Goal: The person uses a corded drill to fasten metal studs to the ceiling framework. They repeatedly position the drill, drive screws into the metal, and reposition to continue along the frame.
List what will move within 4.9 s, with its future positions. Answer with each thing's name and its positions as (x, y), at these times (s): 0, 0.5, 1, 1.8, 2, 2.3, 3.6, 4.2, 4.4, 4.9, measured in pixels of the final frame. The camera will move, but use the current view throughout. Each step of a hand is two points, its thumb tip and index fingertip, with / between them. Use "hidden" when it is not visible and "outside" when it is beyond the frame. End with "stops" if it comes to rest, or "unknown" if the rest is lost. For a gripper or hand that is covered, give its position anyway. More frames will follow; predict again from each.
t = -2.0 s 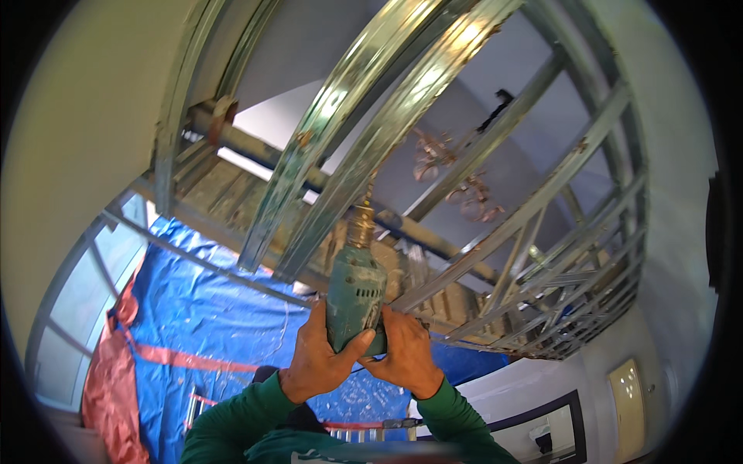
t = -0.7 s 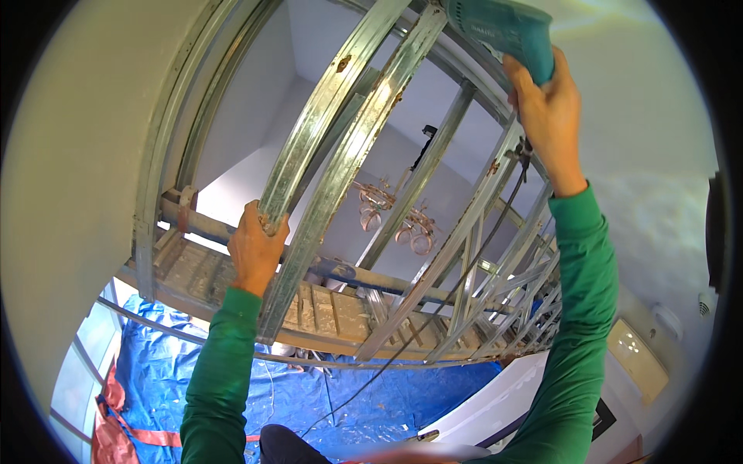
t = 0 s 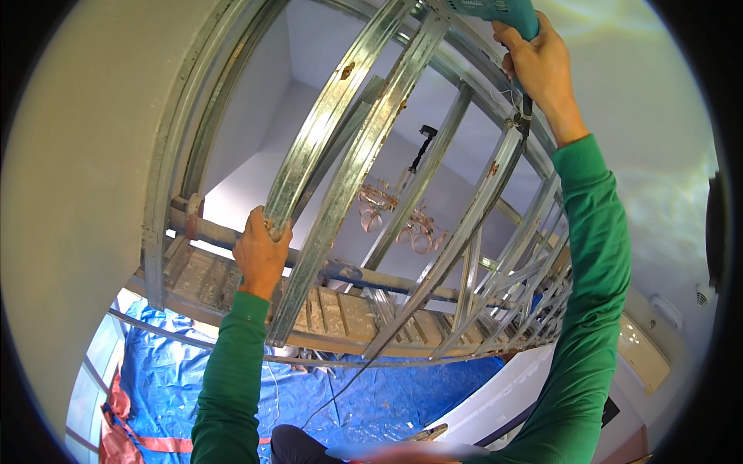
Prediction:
teal corded drill: (499, 8) (497, 8) (525, 29) (525, 45) (527, 60) (535, 67) (498, 297) (445, 279) (433, 289) (419, 324)
galvanized metal stud: (327, 107) (324, 108) (326, 112) (314, 115) (294, 131) (235, 178) outside outside outside outside
left hand: (287, 225)/(261, 208) (285, 225)/(258, 207) (291, 231)/(263, 212) (288, 236)/(257, 214) (264, 257)/(234, 236) (231, 312)/(206, 301) outside outside unknown
right hand: (497, 23)/(508, 19) (490, 21)/(506, 21) outside outside (509, 16)/(518, 13) (531, 88)/(538, 79) (493, 301)/(490, 286) (455, 315)/(476, 278) (443, 325)/(472, 278) (439, 345)/(437, 328)

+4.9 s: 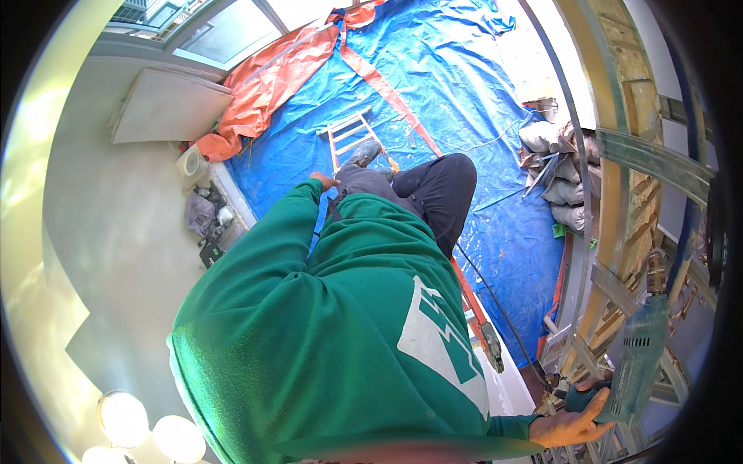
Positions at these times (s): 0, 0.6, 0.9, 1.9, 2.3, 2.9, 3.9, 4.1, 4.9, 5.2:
teal corded drill: (636, 357) (636, 396) (618, 431) (635, 267) (653, 256) (657, 255) (609, 217) (624, 266) (625, 456) hidden
galvanized metal stud: (289, 81) (315, 54) stops
left hand: (339, 180)/(321, 180) (535, 68)/(539, 40) (678, 192)/(685, 132) (683, 269)/(668, 269) (703, 256)/(689, 260) (706, 264)/(691, 261) (700, 204)/(689, 229) (695, 250)/(705, 228) unknown
right hand: (608, 389)/(624, 379) (601, 426)/(618, 415) (582, 451)/(599, 439) (560, 294)/(617, 289) (582, 268)/(629, 276) (578, 262)/(620, 271) (550, 256)/(597, 261) (569, 283)/(599, 293) (616, 437)/(620, 442) unknown

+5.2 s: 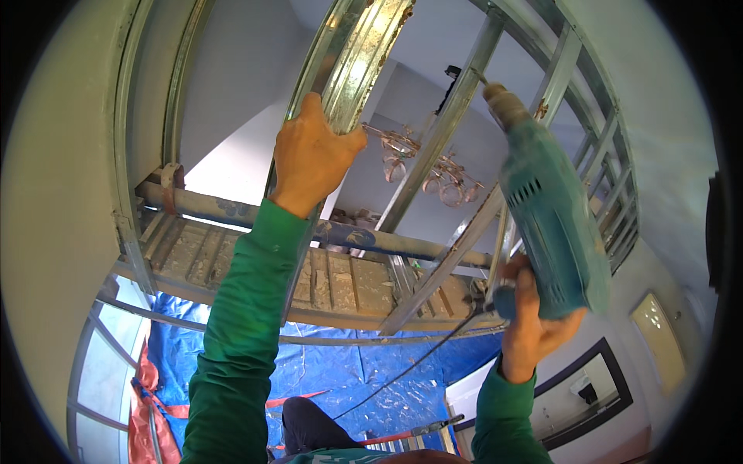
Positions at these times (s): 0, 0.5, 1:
teal corded drill: (551, 215) (509, 137) (513, 129)
galvanized metal stud: (354, 81) (366, 71) (368, 65)
right hand: (524, 272)/(559, 244) (492, 197)/(542, 162) (492, 193)/(543, 158)

